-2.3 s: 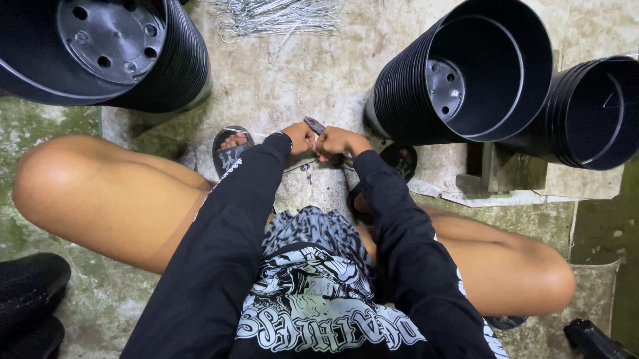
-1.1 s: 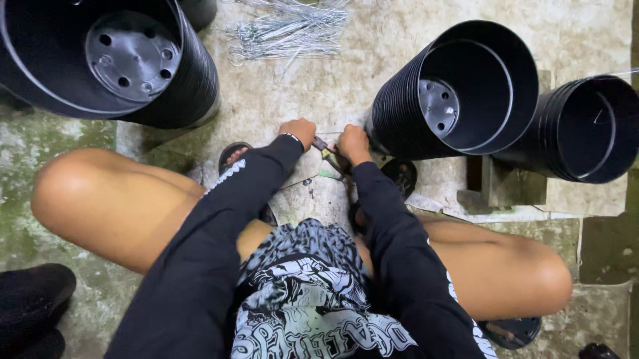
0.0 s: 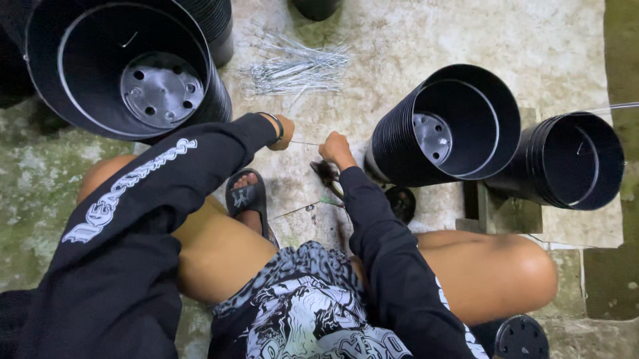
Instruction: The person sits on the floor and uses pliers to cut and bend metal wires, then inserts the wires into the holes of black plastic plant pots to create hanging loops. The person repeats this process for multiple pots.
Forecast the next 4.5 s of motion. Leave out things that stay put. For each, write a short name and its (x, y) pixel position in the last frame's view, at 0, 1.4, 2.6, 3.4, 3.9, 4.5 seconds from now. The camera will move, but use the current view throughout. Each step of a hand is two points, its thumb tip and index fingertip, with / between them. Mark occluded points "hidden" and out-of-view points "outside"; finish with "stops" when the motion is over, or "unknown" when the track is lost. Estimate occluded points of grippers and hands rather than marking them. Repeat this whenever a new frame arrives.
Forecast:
three-strand wire hanger: (306, 144) (311, 121) (319, 118) (317, 117) (324, 117) (322, 99)
left hand: (279, 143)/(279, 139) (314, 88)/(315, 85) (322, 101)/(317, 100) (321, 104)/(316, 100) (324, 123)/(320, 117) (325, 99)/(322, 91)
right hand: (321, 142)/(329, 140) (316, 109)/(314, 103) (319, 119)/(321, 117) (338, 115)/(339, 109) (332, 105)/(339, 110) (330, 96)/(327, 93)

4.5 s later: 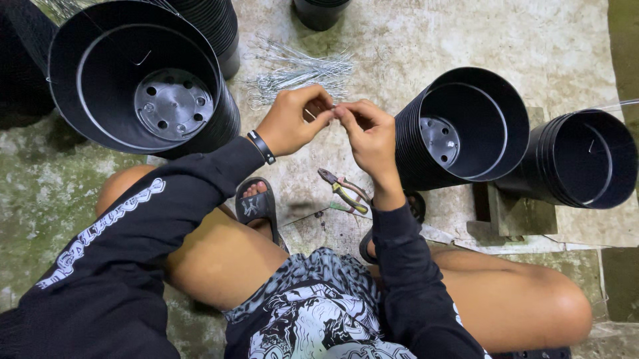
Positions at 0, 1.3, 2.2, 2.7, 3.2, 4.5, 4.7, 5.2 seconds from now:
three-strand wire hanger: (330, 115) (284, 82) (300, 60) (313, 66) (354, 116) (489, 70) (486, 73) (489, 66)
left hand: (334, 115)/(330, 107) (281, 16)/(281, 25) (287, 1)/(285, 10) (304, 26)/(306, 22) (354, 111)/(359, 97) (337, 120)/(315, 132) (335, 106)/(314, 105) (336, 111)/(324, 121)
right hand: (337, 111)/(335, 109) (352, 143)/(347, 138) (361, 127)/(366, 128) (361, 146)/(361, 151) (361, 107)/(359, 105) (527, 27)/(522, 52) (524, 27)/(519, 53) (544, 29)/(537, 40)

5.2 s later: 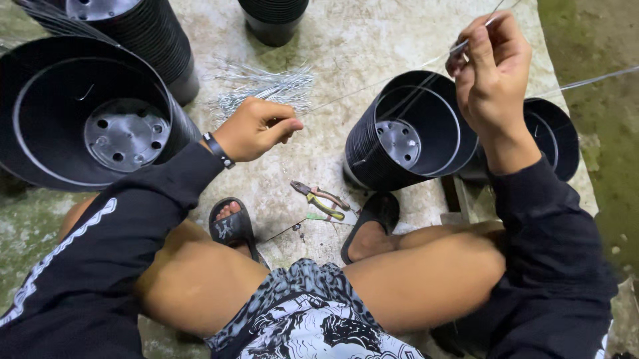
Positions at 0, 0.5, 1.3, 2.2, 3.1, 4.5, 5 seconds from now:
three-strand wire hanger: (434, 68) (377, 23) (488, 39) outside outside outside outside
black plastic plant pot: (421, 127) (421, 127) (415, 125) (377, 93) (311, 154) (308, 146) (303, 147)
left hand: (298, 124)/(288, 134) (278, 97)/(270, 115) (385, 172)/(391, 159) (302, 150)/(322, 146) (238, 199)/(248, 169) (228, 85)/(235, 82) (227, 90)/(234, 89)
right hand: (478, 30)/(474, 40) (378, 137)/(367, 133) (459, 78)/(455, 80) (492, 1)/(485, 8) (406, 66)/(404, 69) (383, 121)/(379, 120) (375, 123)/(368, 118)

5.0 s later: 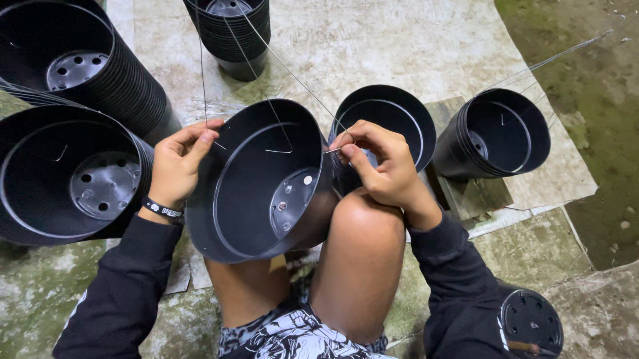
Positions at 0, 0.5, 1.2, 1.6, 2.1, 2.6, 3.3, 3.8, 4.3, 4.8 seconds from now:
three-strand wire hanger: (242, 45) (244, 47) (273, 34) (280, 25) (294, 24) (290, 27) (275, 20) (274, 10) (242, 58) (244, 65)
black plastic plant pot: (264, 182) (265, 183) (265, 188) (269, 178) (274, 169) (275, 169) (268, 160) (274, 160) (297, 177) (296, 184)
left hand: (209, 135)/(217, 133) (210, 136)/(218, 137) (202, 149)/(207, 147) (216, 152)/(220, 152) (235, 146)/(236, 145) (237, 138)/(238, 137) (221, 129)/(220, 127) (193, 110)/(195, 105) (244, 148)/(246, 142) (251, 162)/(251, 154)
right hand: (344, 148)/(338, 144) (342, 151)/(339, 148) (333, 125)/(324, 118) (320, 120)/(316, 96) (308, 117)/(318, 103) (306, 115)/(318, 110) (299, 97)/(324, 81) (238, 214)/(231, 204) (326, 191)/(325, 165) (332, 196)/(334, 178)

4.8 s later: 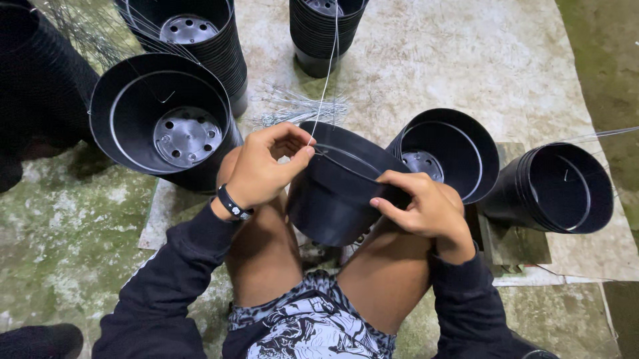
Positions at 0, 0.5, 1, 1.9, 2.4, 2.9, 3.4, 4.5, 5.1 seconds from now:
three-strand wire hanger: (332, 65) (329, 65) (329, 67) (307, 100) (294, 97) (290, 112) (286, 109) (332, 104) (327, 106)
black plastic plant pot: (344, 183) (343, 184) (345, 181) (339, 194) (332, 189) (334, 193) (335, 192) (341, 186) (336, 188)
left hand: (312, 152)/(313, 146) (310, 154)/(311, 146) (312, 155)/(310, 148) (311, 192)/(310, 173) (302, 196)/(300, 178) (304, 202)/(296, 180) (309, 212)/(305, 196) (328, 242)/(313, 232) (329, 235)/(318, 227)
right hand: (374, 203)/(380, 187) (375, 202)/(381, 185) (370, 202)/(375, 184) (366, 215)/(372, 206) (313, 218)/(327, 199) (309, 215)/(323, 208) (314, 109)/(306, 84) (337, 43)/(325, 55) (341, 30)/(327, 45)

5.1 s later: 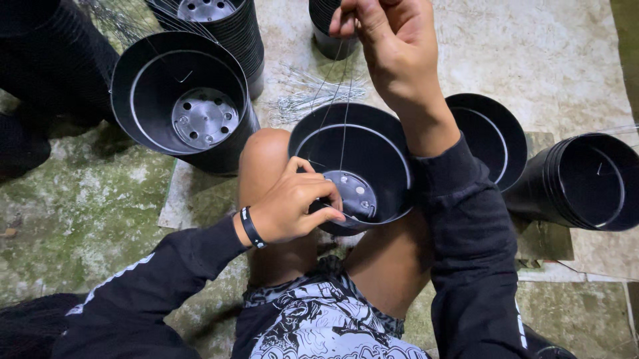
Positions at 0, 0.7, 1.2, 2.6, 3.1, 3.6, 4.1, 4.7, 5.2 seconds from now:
three-strand wire hanger: (344, 85) (322, 88) (344, 77) (326, 85) (319, 86) (316, 89) (323, 92) (319, 89) (318, 88)
black plastic plant pot: (351, 172) (353, 182) (350, 182) (348, 184) (352, 182) (350, 187) (355, 183) stops
left hand: (342, 219)/(332, 211) (347, 195)/(334, 189) (345, 192)/(340, 181) (339, 186)/(345, 178) (340, 187)/(341, 185) (344, 187)/(341, 185) (346, 199)/(342, 198) (343, 186)/(342, 185) (341, 188)/(340, 188)
right hand: (363, 1)/(347, 17) (350, 108)/(345, 98) (351, 158)/(350, 158) (342, 183)/(350, 168) (338, 203)/(352, 195) (355, 190)/(358, 195) (343, 204)/(346, 201) (350, 209)/(353, 194) (340, 202)/(345, 199)

